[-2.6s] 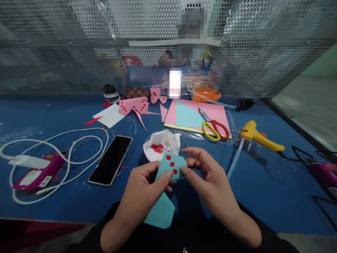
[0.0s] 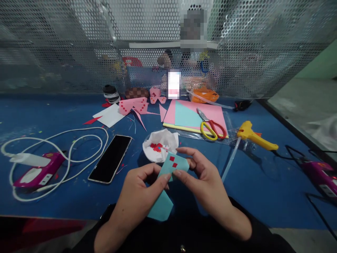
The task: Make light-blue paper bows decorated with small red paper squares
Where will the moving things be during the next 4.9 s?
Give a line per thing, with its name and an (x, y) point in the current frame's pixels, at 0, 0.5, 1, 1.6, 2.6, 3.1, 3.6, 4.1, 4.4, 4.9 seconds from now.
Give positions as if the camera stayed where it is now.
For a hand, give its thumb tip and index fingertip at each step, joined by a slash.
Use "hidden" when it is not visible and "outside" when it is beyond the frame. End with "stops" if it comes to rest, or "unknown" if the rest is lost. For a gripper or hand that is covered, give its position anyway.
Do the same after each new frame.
light-blue paper bow with red squares: (168, 183) (170, 185) (164, 187) (149, 182) (154, 183) (153, 181) (171, 180) (174, 161) (171, 165) (181, 188)
yellow hot glue gun: (254, 136) (254, 136) (254, 136) (254, 136) (254, 136) (254, 136) (254, 136) (254, 136) (254, 136) (248, 132)
left hand: (170, 173)/(166, 187) (173, 175)/(168, 190) (169, 177)/(164, 192) (154, 167)/(148, 184) (157, 170)/(154, 188) (156, 168)/(153, 185) (169, 179)/(168, 182) (153, 163)/(146, 146) (153, 161)/(156, 161) (163, 169)/(162, 162)
right hand: (175, 170)/(176, 152) (177, 166)/(180, 149) (191, 154)/(192, 143) (187, 169)/(188, 190) (183, 166)/(179, 163) (210, 144)/(212, 130) (176, 169)/(162, 165) (194, 155)/(190, 145) (192, 163)/(189, 154) (254, 142)/(252, 141)

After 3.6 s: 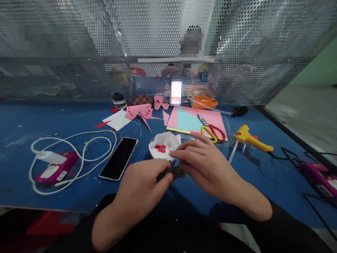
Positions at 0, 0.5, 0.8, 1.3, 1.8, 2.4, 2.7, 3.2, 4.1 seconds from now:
light-blue paper bow with red squares: (175, 171) (178, 156) (176, 160) (184, 180) (186, 184) (193, 164) (194, 159) (187, 161) (173, 148)
yellow hot glue gun: (251, 139) (251, 139) (251, 139) (246, 134) (280, 123) (206, 141) (212, 139) (225, 143) (202, 170)
left hand: (174, 171)/(173, 175) (161, 158)/(153, 144) (160, 156)/(162, 157) (169, 163)/(167, 158) (170, 161)/(172, 158) (176, 147)/(176, 142) (176, 149)/(176, 159) (178, 150)/(180, 162) (172, 151)/(178, 151)
right hand: (180, 162)/(168, 158) (195, 151)/(192, 144) (194, 159)/(191, 151) (251, 144)/(250, 143) (257, 134)/(264, 134) (188, 151)/(192, 148) (192, 148)/(195, 144) (202, 147)/(201, 146) (187, 173)/(199, 172)

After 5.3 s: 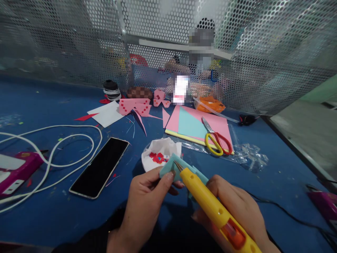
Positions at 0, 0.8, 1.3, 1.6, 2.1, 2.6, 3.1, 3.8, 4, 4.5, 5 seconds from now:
light-blue paper bow with red squares: (176, 168) (175, 168) (175, 168) (175, 167) (175, 167) (175, 167) (176, 166) (176, 168) (179, 169) (172, 170) (130, 144)
yellow hot glue gun: (216, 209) (215, 209) (215, 209) (215, 208) (215, 209) (214, 208) (215, 208) (216, 208) (241, 216) (295, 149) (255, 151)
left hand: (174, 173)/(182, 179) (174, 172)/(182, 176) (175, 173)/(182, 177) (175, 172)/(182, 177) (175, 173)/(182, 180) (175, 172)/(182, 179) (174, 172)/(182, 176) (173, 171)/(179, 173) (174, 170)/(179, 176) (156, 168)/(153, 168) (110, 143)/(107, 147)
right hand: (189, 206)/(211, 209) (191, 202)/(211, 209) (192, 202)/(211, 209) (189, 204)/(212, 209) (190, 204)/(211, 209) (190, 202)/(211, 209) (190, 203)/(211, 209) (189, 204)/(212, 208) (213, 221)/(216, 213) (267, 150)/(271, 150) (254, 157)/(255, 154)

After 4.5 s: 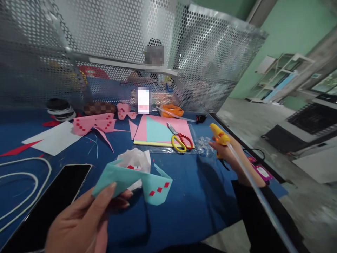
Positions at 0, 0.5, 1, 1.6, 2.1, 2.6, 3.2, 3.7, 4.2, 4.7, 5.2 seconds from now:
light-blue paper bow with red squares: (136, 179) (86, 168) (75, 168) (73, 170) (74, 169) (69, 169) (72, 170) (70, 170) (67, 170) (69, 170) (129, 188)
yellow hot glue gun: (221, 136) (207, 143) (209, 146) stops
left hand: (118, 183)/(117, 184) (59, 174)/(55, 180) (46, 179)/(42, 184) (46, 179)/(43, 185) (51, 178)/(47, 180) (41, 182)/(38, 185) (44, 181)/(43, 181) (43, 181)/(42, 182) (41, 181)/(38, 182) (45, 179)/(43, 181) (109, 189)/(114, 189)
right hand: (209, 141)/(213, 140) (207, 148)/(208, 145) (137, 168)/(131, 160) (140, 163)/(155, 172) (178, 112)/(178, 110) (135, 165)/(135, 170) (128, 176)/(130, 176) (127, 171)/(127, 173) (133, 167)/(127, 171) (126, 158)/(132, 161) (148, 167)/(150, 173)

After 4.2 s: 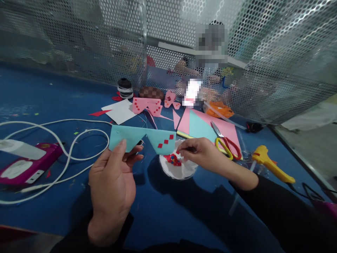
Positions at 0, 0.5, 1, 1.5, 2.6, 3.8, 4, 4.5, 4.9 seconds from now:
light-blue paper bow with red squares: (143, 138) (144, 138) (199, 176) (207, 185) (199, 175) (197, 174) (194, 173) (197, 176) (199, 179)
small red paper square: hidden hidden hidden hidden (199, 191) (194, 184) (193, 183) (196, 187) (204, 181)
left hand: (128, 140)/(126, 140) (131, 139)/(129, 140) (182, 169)/(183, 171) (193, 186)/(183, 182) (197, 191)/(201, 185) (191, 186)/(196, 186) (191, 187)/(196, 187) (192, 189)/(199, 190) (194, 191)/(201, 193)
right hand: (183, 153)/(177, 155) (186, 144)/(189, 149) (227, 163)/(225, 171) (213, 179)/(213, 189) (205, 186)/(203, 191) (203, 184)/(202, 184) (209, 179)/(207, 182) (202, 186)/(202, 189) (209, 180)/(210, 186)

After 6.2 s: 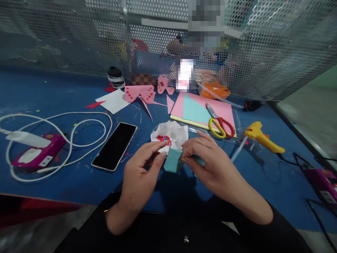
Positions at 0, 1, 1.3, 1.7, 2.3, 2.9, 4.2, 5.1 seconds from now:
light-blue paper bow with red squares: (176, 160) (179, 167) (173, 166) (167, 175) (179, 168) (174, 167) (172, 174) (171, 172)
small red paper square: (180, 159) (182, 165) hidden hidden hidden hidden hidden (167, 168)
left hand: (166, 153)/(169, 143) (176, 168)/(176, 148) (169, 168)/(170, 147) (154, 166)/(170, 162) (167, 183)/(167, 185) (169, 169)/(170, 162) (166, 173)/(172, 161) (166, 173)/(167, 153)
right hand: (186, 158)/(186, 162) (186, 164)/(188, 170) (182, 166)/(182, 172) (180, 169)/(177, 177) (186, 165)/(186, 170) (183, 164)/(183, 170) (181, 169)/(179, 173) (172, 167)/(172, 171)

